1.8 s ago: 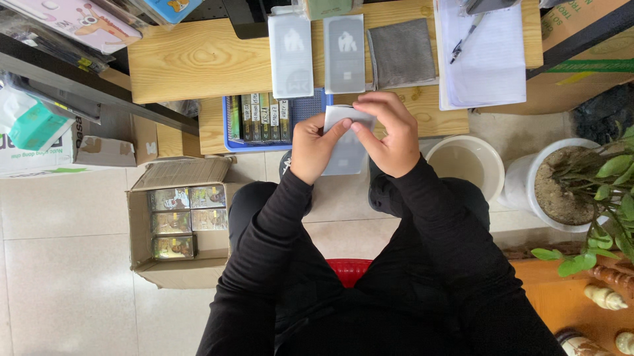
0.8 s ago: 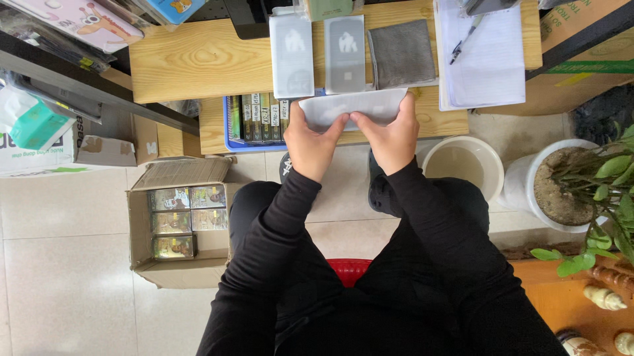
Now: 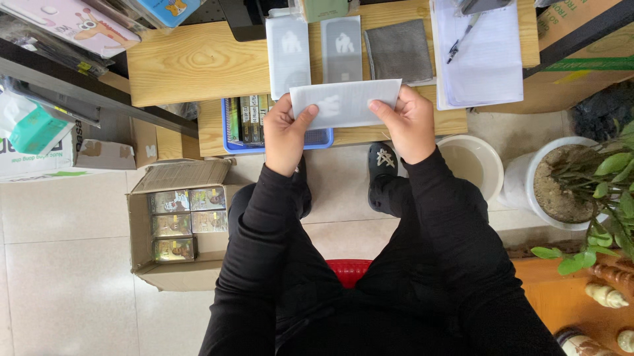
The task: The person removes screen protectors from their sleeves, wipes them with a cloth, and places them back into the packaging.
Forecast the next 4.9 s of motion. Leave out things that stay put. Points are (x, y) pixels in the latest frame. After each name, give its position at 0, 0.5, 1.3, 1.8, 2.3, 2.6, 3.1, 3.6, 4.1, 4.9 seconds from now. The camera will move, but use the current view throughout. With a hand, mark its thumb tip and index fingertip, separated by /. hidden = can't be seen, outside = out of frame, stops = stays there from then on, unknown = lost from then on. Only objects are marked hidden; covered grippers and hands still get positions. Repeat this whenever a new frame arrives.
screen protector in white sleeve: (345, 104) (342, 102) (348, 105) (348, 108) (345, 103) (344, 102) (323, 95) (288, 64) (291, 60) (289, 58)
left hand: (315, 110)/(313, 102) (311, 108)/(309, 95) (341, 117)/(315, 109) (344, 120)/(311, 120) (318, 108)/(313, 103) (313, 111)/(308, 103) (312, 108)/(308, 94) (275, 78)/(276, 68) (291, 88)/(282, 72) (356, 98)/(352, 109)
right hand: (372, 105)/(379, 101) (373, 104)/(381, 88) (355, 116)/(380, 105) (352, 121)/(382, 113) (368, 106)/(376, 100) (386, 107)/(388, 108) (343, 124)/(338, 111) (328, 138)/(329, 127) (331, 138)/(330, 128) (365, 108)/(367, 106)

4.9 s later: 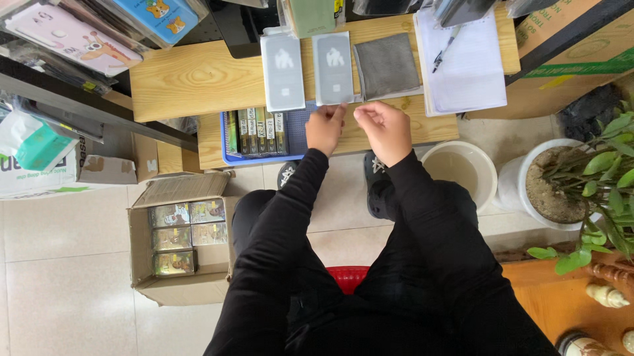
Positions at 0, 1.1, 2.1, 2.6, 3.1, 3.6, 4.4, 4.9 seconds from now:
translucent white sleeve: (333, 68) (345, 88) (309, 136) (336, 166) (371, 196) (375, 196) (340, 180) (324, 159)
black screen protector with gorilla logo: hidden hidden (308, 115) (341, 134) (394, 122) (412, 103) (350, 166) (330, 156)
left hand: (347, 109)/(344, 119) (334, 131)/(332, 131) (277, 114)/(338, 108) (313, 133)/(369, 145) (357, 170)/(409, 177) (361, 166)/(411, 171) (316, 133)/(375, 144) (299, 124)/(347, 128)
right hand: (355, 118)/(357, 115) (353, 114)/(350, 117) (314, 170)/(320, 172) (376, 126)/(350, 112) (439, 89)/(397, 68) (460, 73)/(427, 53) (389, 106)/(357, 94) (353, 148)/(347, 102)

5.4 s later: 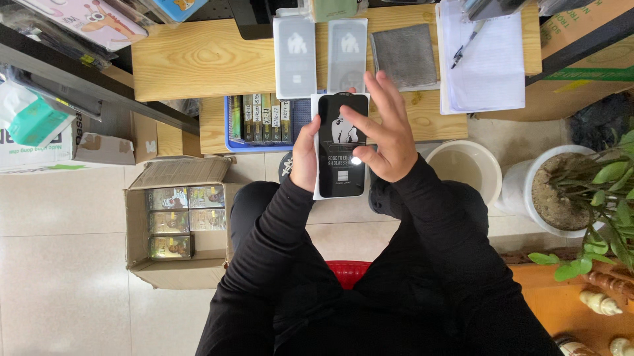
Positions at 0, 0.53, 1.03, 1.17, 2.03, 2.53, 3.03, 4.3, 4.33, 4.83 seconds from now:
translucent white sleeve: (337, 149) (295, 129) (307, 130) (320, 142) (298, 131) (330, 148) (340, 157) (325, 146) (325, 146) (338, 152)
black screen protector with gorilla logo: (343, 145) (303, 125) (312, 128) (329, 138) (307, 124) (337, 142) (350, 153) (330, 127) (330, 127) (346, 140)
left hand: (320, 111)/(356, 105) (272, 98)/(316, 85) (281, 101)/(322, 86) (300, 106)/(343, 99) (272, 100)/(316, 84) (302, 106)/(349, 97) (329, 123)/(371, 130) (296, 105)/(338, 98) (296, 104)/(337, 98) (318, 105)/(358, 106)
right hand: (355, 159)/(341, 113) (324, 205)/(301, 169) (328, 203)/(305, 170) (343, 182)/(319, 146) (315, 223)/(291, 190) (339, 181)/(318, 144) (380, 145)/(368, 97) (327, 188)/(309, 149) (327, 190)/(308, 149) (343, 180)/(322, 139)

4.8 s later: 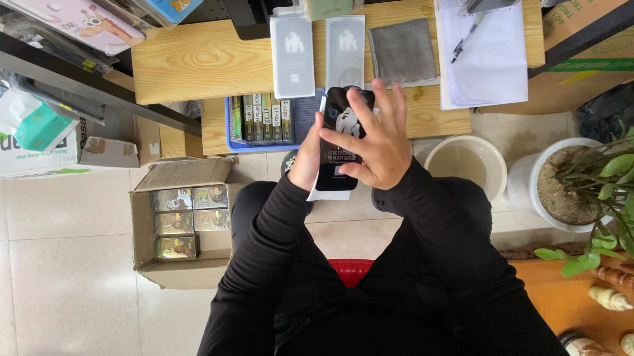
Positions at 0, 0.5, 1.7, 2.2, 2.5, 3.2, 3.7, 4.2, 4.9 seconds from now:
translucent white sleeve: (336, 151) (343, 159) (339, 161) (339, 158) (337, 152) (335, 144) (308, 130) (283, 122) (283, 119)
black screen protector with gorilla logo: (344, 138) (353, 148) (348, 153) (351, 149) (347, 143) (340, 133) (310, 118) (278, 106) (278, 104)
left hand: (314, 105)/(355, 104) (332, 124)/(376, 142) (340, 126)/(370, 133) (341, 130)/(361, 114) (326, 126)/(365, 123) (309, 115)/(359, 118) (275, 99)/(328, 87) (241, 91)/(284, 68) (238, 97)/(268, 72)
right hand: (341, 179)/(319, 138) (384, 139)/(372, 85) (354, 163)/(338, 114) (355, 161)/(347, 111) (367, 143)/(363, 95) (372, 135)/(368, 87) (354, 150)/(335, 112) (348, 175)/(318, 142) (341, 171)/(323, 129)

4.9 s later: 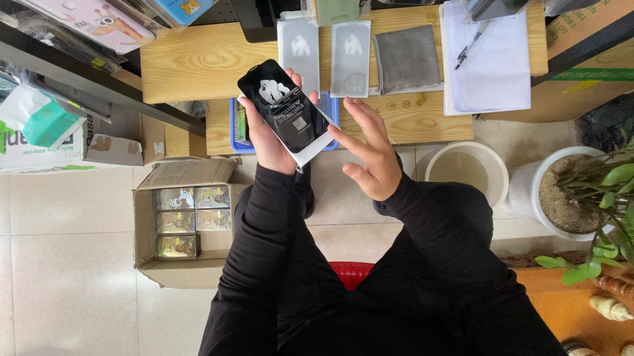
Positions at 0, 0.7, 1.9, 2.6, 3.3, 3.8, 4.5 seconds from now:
translucent white sleeve: (288, 122) (297, 128) (293, 127) (324, 138) (348, 139) (352, 137) (332, 128)
black screen protector with gorilla logo: (284, 107) (295, 110) (291, 110) (340, 132) (364, 140) (368, 139) (394, 136)
left hand: (245, 99)/(276, 75) (258, 103)/(292, 85) (252, 99)/(282, 85) (328, 118)/(318, 86) (384, 176)/(355, 92) (390, 175)/(358, 93) (357, 135)/(328, 90)
right hand: (346, 173)/(329, 132) (331, 196)/(314, 155) (343, 186)/(326, 146) (358, 180)/(332, 145) (394, 140)/(371, 99) (381, 141)/(370, 95) (442, 112)/(380, 92)

